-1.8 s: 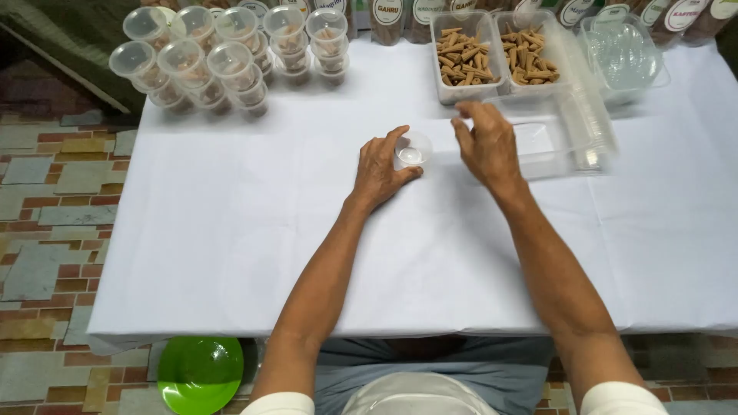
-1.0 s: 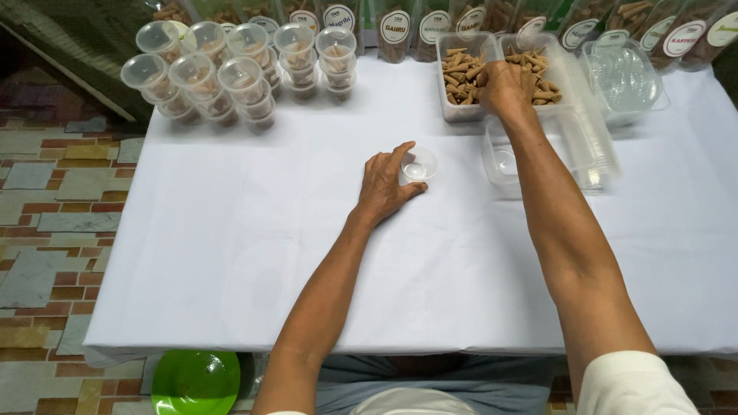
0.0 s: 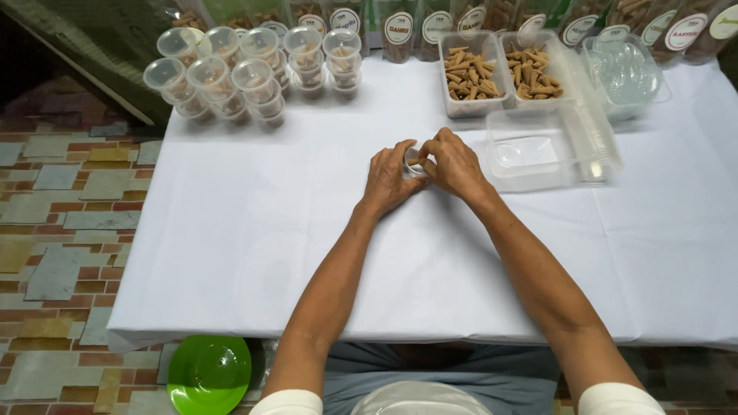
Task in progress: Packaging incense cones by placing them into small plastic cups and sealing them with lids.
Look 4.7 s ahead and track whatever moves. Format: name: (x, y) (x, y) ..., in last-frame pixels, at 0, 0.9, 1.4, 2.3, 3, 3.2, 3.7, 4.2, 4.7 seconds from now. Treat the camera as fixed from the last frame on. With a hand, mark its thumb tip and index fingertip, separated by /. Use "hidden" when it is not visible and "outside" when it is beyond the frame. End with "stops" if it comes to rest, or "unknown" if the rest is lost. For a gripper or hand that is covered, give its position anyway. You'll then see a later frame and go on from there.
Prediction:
brown incense cone: hidden hidden hidden (459, 102) (423, 159) stops
right hand: (426, 163)/(425, 159) (432, 168)/(441, 150) (483, 89)/(490, 75) (458, 104)/(461, 107) (438, 151)/(435, 137) (439, 165)/(437, 142) (434, 169)/(440, 147) (452, 129)/(456, 119) (492, 77)/(478, 64)

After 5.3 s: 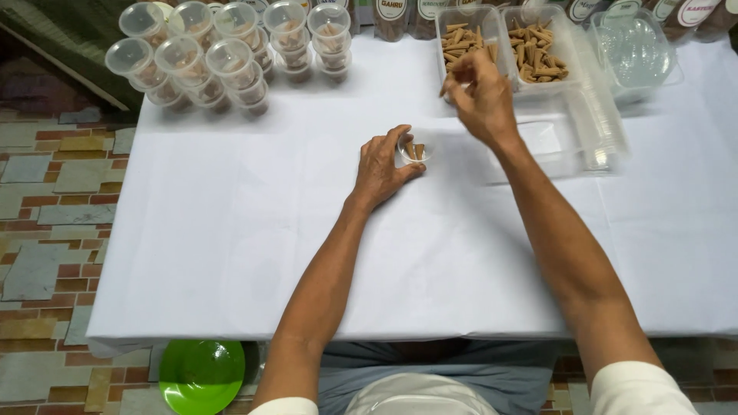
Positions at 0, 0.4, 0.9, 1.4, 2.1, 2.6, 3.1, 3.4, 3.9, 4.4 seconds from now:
brown incense cone: (444, 90) (416, 146) (423, 153) (423, 153) (423, 153) (423, 153) (423, 153) (423, 153) (423, 153) hidden
brown incense cone: hidden hidden hidden hidden hidden hidden (462, 48) (427, 129) (418, 143) hidden
right hand: (449, 79)/(453, 73) (416, 139)/(417, 135) (435, 160)/(438, 135) (432, 161)/(438, 141) (461, 70)/(467, 71) (463, 74)/(455, 69) (466, 45)/(460, 43) (436, 129)/(432, 119) (441, 134)/(435, 126) (434, 166)/(440, 134)

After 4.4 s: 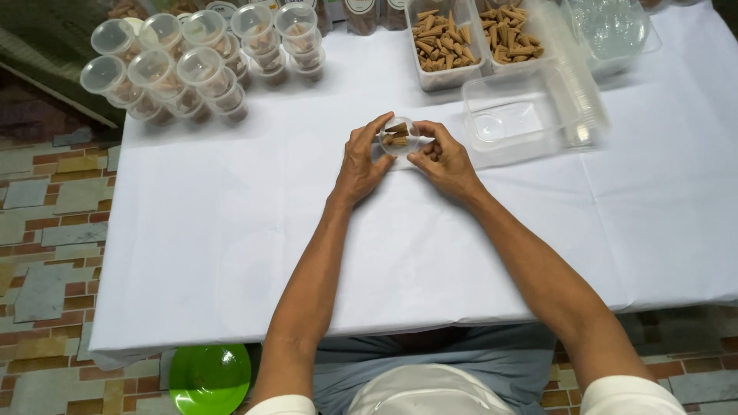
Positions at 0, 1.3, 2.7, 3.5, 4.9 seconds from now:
round clear plastic lid: (488, 127) (488, 127) (488, 131) (413, 128) (404, 146)
left hand: (394, 159)/(391, 113) (407, 163)/(388, 116) (407, 163)/(390, 119) (393, 134)/(390, 121) (403, 136)/(403, 134)
right hand: (412, 156)/(414, 124) (408, 153)/(415, 123) (487, 140)/(498, 118) (425, 131)/(433, 124) (422, 135)/(419, 133)

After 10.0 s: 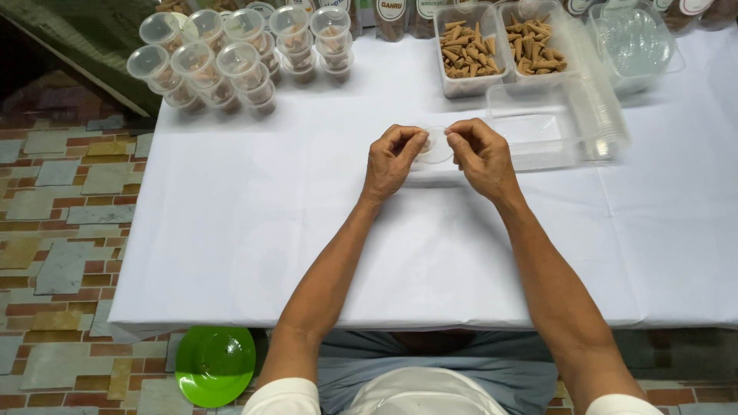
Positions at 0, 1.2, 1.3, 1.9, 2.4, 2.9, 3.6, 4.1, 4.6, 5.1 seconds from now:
small clear plastic cup: (424, 149) (417, 138) (418, 137) (428, 127) (431, 131) (423, 150) (416, 158) (418, 145) (422, 137) (431, 136)
round clear plastic lid: (435, 144) (429, 133) (429, 134) (432, 124) (433, 126) (422, 148) (416, 155) (418, 143) (422, 132) (431, 133)
left hand: (426, 134)/(428, 132) (435, 154)/(410, 111) (435, 154)/(411, 110) (428, 139)/(420, 104) (424, 133)/(420, 107) (409, 127)/(427, 125) (392, 128)/(416, 139) (397, 125)/(416, 117) (405, 125)/(416, 112) (422, 131)/(422, 109)
right hand: (451, 135)/(445, 131) (442, 144)/(447, 129) (437, 147)/(446, 129) (442, 138)/(453, 125) (445, 135)/(450, 111) (435, 141)/(430, 126) (424, 151)/(420, 135) (410, 161)/(428, 128) (423, 152)/(442, 123) (451, 130)/(447, 115)

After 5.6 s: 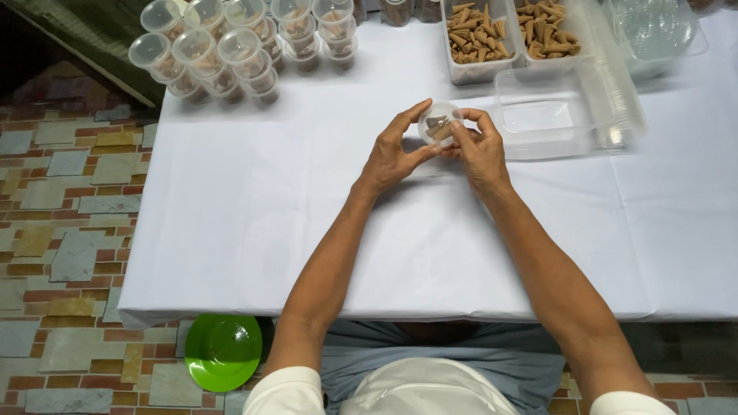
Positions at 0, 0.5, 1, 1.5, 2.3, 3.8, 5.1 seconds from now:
small clear plastic cup: (441, 126) (432, 134) (434, 126) (436, 122) (396, 115) (293, 81) (296, 80)
round clear plastic lid: (441, 122) (432, 130) (434, 123) (436, 120) (396, 110) (291, 77) (295, 74)
left hand: (443, 149)/(432, 100) (432, 154)/(418, 114) (432, 147)/(418, 106) (435, 143)/(421, 105) (402, 132)/(390, 109) (302, 103)/(290, 97) (416, 145)/(412, 140)
right hand: (453, 121)/(455, 109) (438, 158)/(442, 132) (438, 144)/(444, 109) (438, 139)/(449, 107) (408, 132)/(414, 111) (312, 100)/(312, 83) (442, 144)/(443, 129)

